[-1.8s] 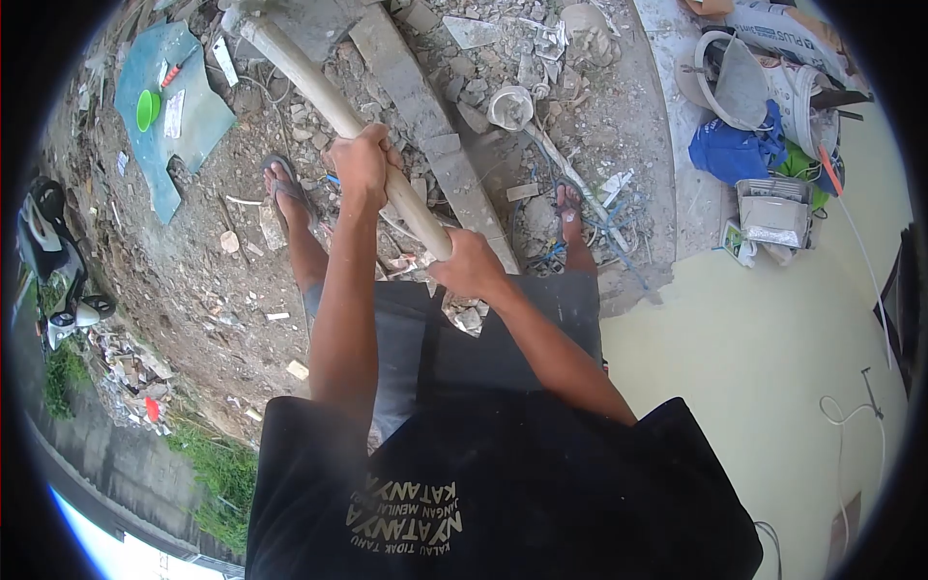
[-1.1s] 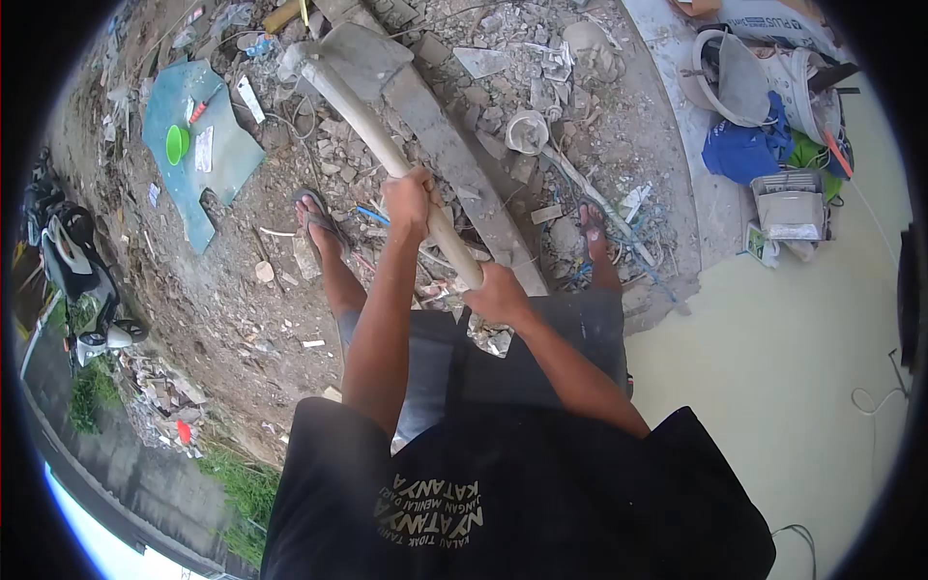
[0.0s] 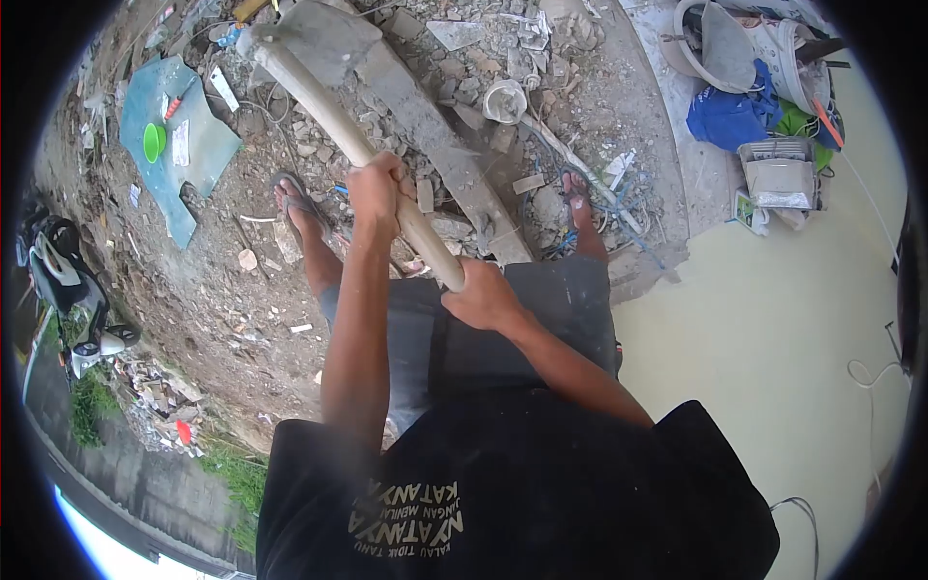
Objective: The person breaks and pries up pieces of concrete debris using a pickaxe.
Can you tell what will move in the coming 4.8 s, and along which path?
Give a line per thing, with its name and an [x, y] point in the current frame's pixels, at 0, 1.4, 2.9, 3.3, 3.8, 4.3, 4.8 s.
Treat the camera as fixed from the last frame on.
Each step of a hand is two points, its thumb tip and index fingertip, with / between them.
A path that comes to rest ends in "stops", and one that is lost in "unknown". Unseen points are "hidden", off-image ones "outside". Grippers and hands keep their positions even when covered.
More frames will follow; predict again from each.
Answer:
hoe with pale wooden handle: [336, 123] [301, 119] [351, 116] [361, 161] [419, 199] [448, 221] [315, 137]
left hand: [395, 159]/[395, 170] [373, 143]/[376, 155] [413, 157]/[414, 165] [427, 210]/[429, 219] [469, 243]/[470, 253] [488, 257]/[490, 265] [289, 266]/[280, 268]
right hand: [449, 292]/[454, 276] [442, 269]/[444, 251] [461, 272]/[465, 260] [472, 318]/[475, 303] [502, 346]/[504, 332] [518, 358]/[523, 350] [396, 207]/[410, 183]

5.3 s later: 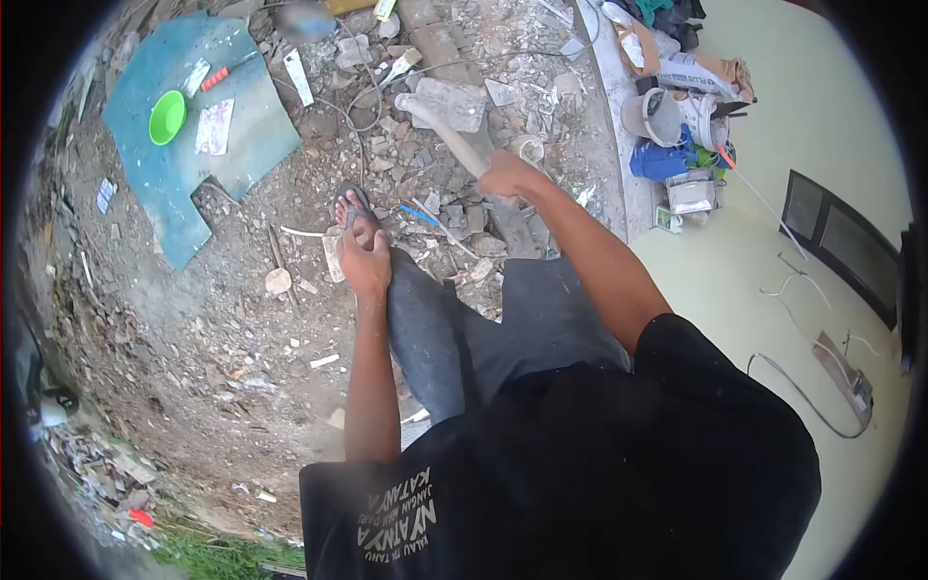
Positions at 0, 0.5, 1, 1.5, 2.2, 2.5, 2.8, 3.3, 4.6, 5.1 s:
hoe with pale wooden handle: [451, 138] [505, 183] [540, 340] [533, 428] [628, 339] [573, 260] [530, 257] [525, 274] [511, 305] [502, 292]
left hand: [380, 232]/[357, 228] [239, 359]/[239, 364] [437, 206]/[428, 196] [280, 303]/[277, 293] [537, 283]/[525, 293] [564, 263]/[563, 277] [533, 273]/[530, 277] [508, 214]/[501, 195] [518, 276]/[512, 256] [503, 212]/[495, 212]
right hand: [480, 190]/[487, 178] [487, 244]/[485, 248] [514, 388]/[507, 383] [515, 452]/[506, 453] [602, 422]/[594, 414] [596, 404]/[594, 389] [564, 383]/[562, 368] [560, 366]/[552, 359] [547, 372]/[540, 364] [543, 376]/[537, 369]

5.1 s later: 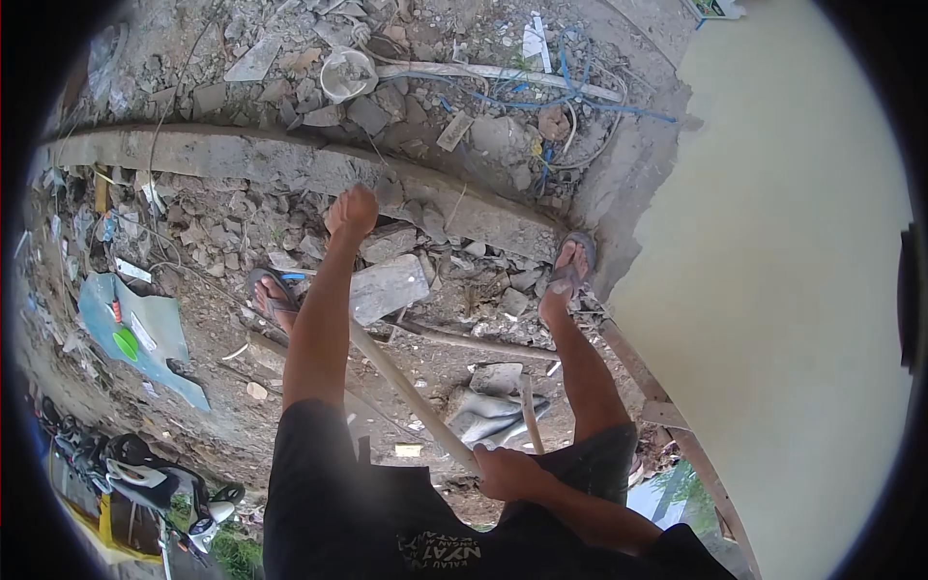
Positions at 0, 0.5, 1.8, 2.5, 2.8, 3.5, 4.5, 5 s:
hoe with pale wooden handle: [377, 358] [386, 353] [207, 253] [338, 264] [183, 325] [325, 247] [156, 287] [211, 302]
left hand: [362, 194]/[357, 200] [685, 159]/[650, 128] [274, 260]/[280, 272] [420, 291]/[423, 302] [278, 333]/[277, 347] [392, 262]/[390, 276] [223, 290]/[231, 306] [287, 299]/[294, 310]
right hand: [488, 478]/[486, 461] [480, 477]/[475, 453] [383, 381]/[397, 357] [486, 410]/[495, 387] [408, 430]/[406, 401] [452, 416]/[464, 395] [360, 432]/[365, 396] [434, 425]/[432, 391]

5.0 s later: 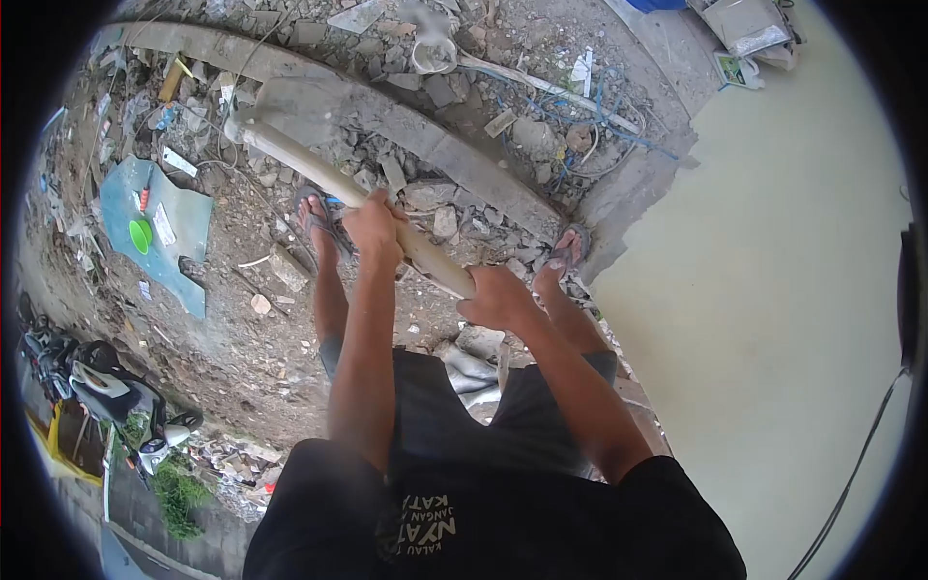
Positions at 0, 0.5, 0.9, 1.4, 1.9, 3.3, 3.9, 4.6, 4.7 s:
hoe with pale wooden handle: [322, 174] [399, 168] [458, 179] [426, 274] [407, 156] [467, 205] [493, 222] [482, 259] [450, 237]
left hand: [382, 191]/[385, 199] [458, 211]/[458, 218] [484, 206]/[484, 212] [458, 317]/[456, 323] [450, 177]/[449, 186] [496, 235]/[496, 241] [528, 265]/[527, 271] [516, 294]/[516, 301] [491, 271]/[491, 278]
right hand: [464, 305]/[464, 285] [499, 333]/[503, 313] [519, 316]/[526, 308] [472, 436]/[480, 417] [498, 302]/[503, 289] [534, 342]/[537, 332] [551, 378]/[555, 364] [542, 391]/[543, 380] [531, 376]/[531, 362]

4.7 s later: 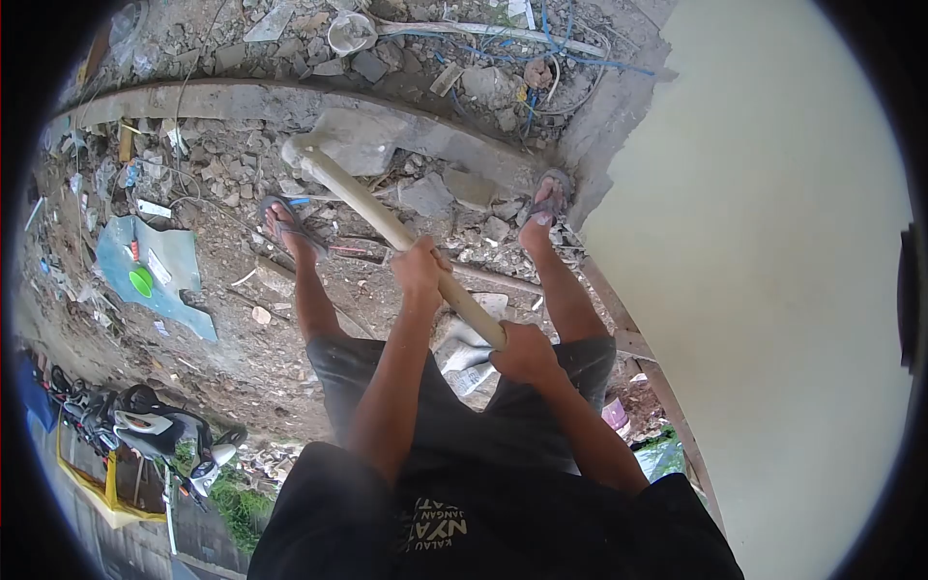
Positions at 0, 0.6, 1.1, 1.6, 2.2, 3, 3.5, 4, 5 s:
hoe with pale wooden handle: [376, 215] [359, 195] [450, 167] [465, 177] [472, 166] [368, 196] [434, 213] [464, 183] [417, 272]
flat grey concrete chunk: [470, 187] [470, 187] [470, 187] [470, 187] [470, 187] [470, 187] [470, 187] [470, 187] [475, 209]
left hand: [430, 240]/[431, 248] [416, 215]/[418, 224] [493, 209]/[493, 221] [501, 206]/[500, 213] [519, 194]/[519, 202] [428, 206]/[428, 213] [482, 223]/[485, 229] [513, 206]/[512, 212] [453, 293]/[452, 300]
right hand: [498, 350]/[500, 333] [490, 321]/[491, 307] [514, 327]/[517, 312] [550, 308]/[554, 291] [572, 306]/[572, 289] [523, 301]/[522, 287] [560, 319]/[562, 300] [567, 302]/[568, 291] [483, 408]/[496, 395]

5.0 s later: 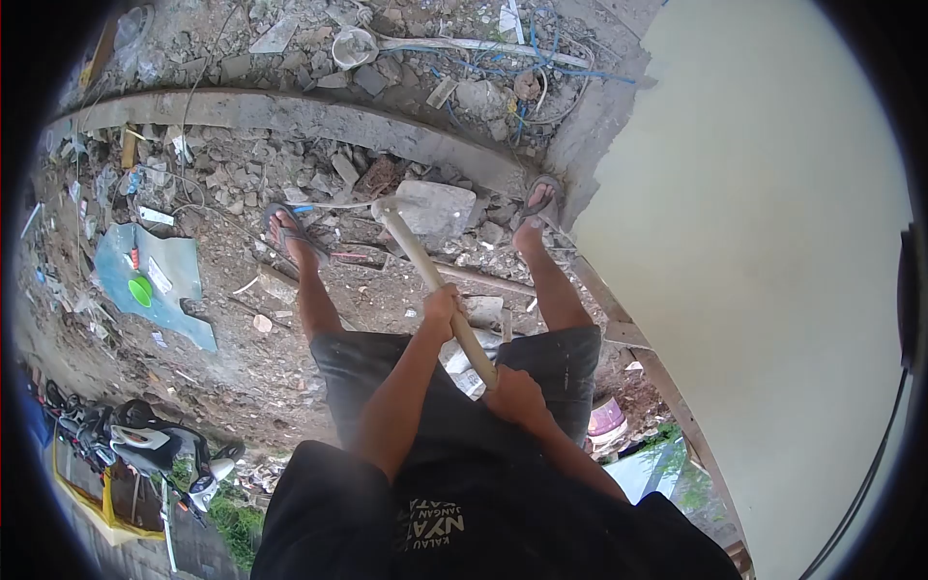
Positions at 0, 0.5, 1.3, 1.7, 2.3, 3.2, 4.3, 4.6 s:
hoe with pale wooden handle: [425, 268] [349, 283] [148, 420] [149, 463] [347, 454] [388, 496] hidden hidden
flat grey concrete chunk: [473, 213] [317, 485] stops
left hand: [458, 289]/[457, 295] [265, 326]/[271, 323] [151, 395]/[156, 386] [176, 406]/[190, 398] [208, 413]/[210, 413] [247, 451]/[250, 443] outside outside
right hand: [491, 392]/[502, 381] [414, 382]/[433, 362] [231, 477]/[240, 474] [213, 495]/[221, 494] [366, 480]/[369, 478] [394, 508]/[395, 508] outside outside

